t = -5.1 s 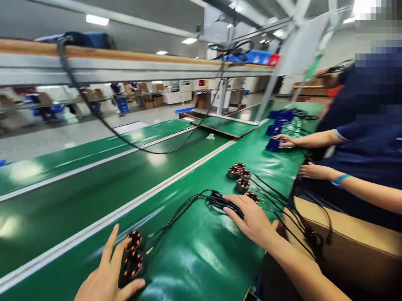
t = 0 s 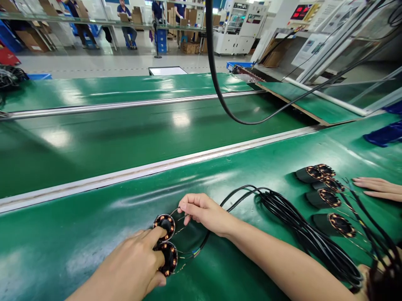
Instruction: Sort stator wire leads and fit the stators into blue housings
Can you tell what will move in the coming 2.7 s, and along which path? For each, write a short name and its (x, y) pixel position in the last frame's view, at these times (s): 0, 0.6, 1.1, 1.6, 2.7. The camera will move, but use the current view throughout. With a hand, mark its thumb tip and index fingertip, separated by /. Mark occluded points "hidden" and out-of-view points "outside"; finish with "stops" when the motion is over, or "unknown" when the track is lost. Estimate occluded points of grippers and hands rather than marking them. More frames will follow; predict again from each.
pair of copper-wound stators with black cables: (165, 243) (164, 241) (165, 242) (164, 277) (171, 253)
left hand: (163, 269)/(164, 278) (158, 271)/(166, 271) (160, 274)/(171, 252) (166, 258)/(169, 252) (182, 232)/(177, 236)
right hand: (179, 205)/(181, 213) (200, 231)/(189, 213) (214, 237)/(209, 222) unknown

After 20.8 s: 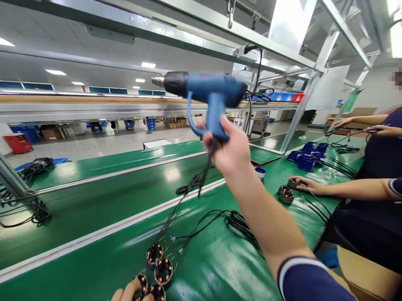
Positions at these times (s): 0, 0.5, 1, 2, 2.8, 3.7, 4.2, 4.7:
pair of copper-wound stators with black cables: hidden hidden (116, 278) (116, 284) (116, 287) (116, 255) (160, 221) (159, 223)
blue heat gun: (207, 90) (174, 92) stops
right hand: (219, 113)/(207, 113) (168, 203)/(168, 205) (134, 264)/(133, 269) (126, 250)/(130, 259) (191, 190)/(180, 185) (229, 197)/(225, 190) (283, 173)/(278, 157) (282, 223)/(285, 222)

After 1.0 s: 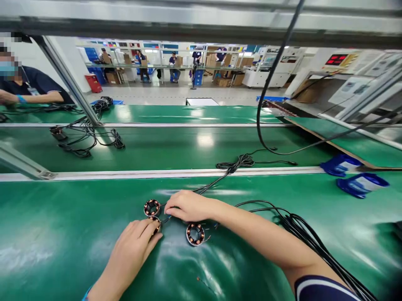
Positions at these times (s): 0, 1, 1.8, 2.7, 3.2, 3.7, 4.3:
pair of copper-wound stators with black cables: (153, 217) (152, 220) (152, 219) (154, 196) (198, 187) (194, 186) (191, 190)
left hand: (159, 232)/(160, 228) (154, 212)/(158, 210) (147, 221)/(150, 209) (150, 194)/(152, 190) (187, 183)/(189, 180) (189, 182)/(188, 181) (189, 191)/(189, 172)
right hand: (168, 213)/(166, 215) (162, 198)/(165, 206) (236, 164)/(222, 154) (290, 190)/(285, 180) outside (388, 266)/(394, 265) (319, 260)/(330, 231)

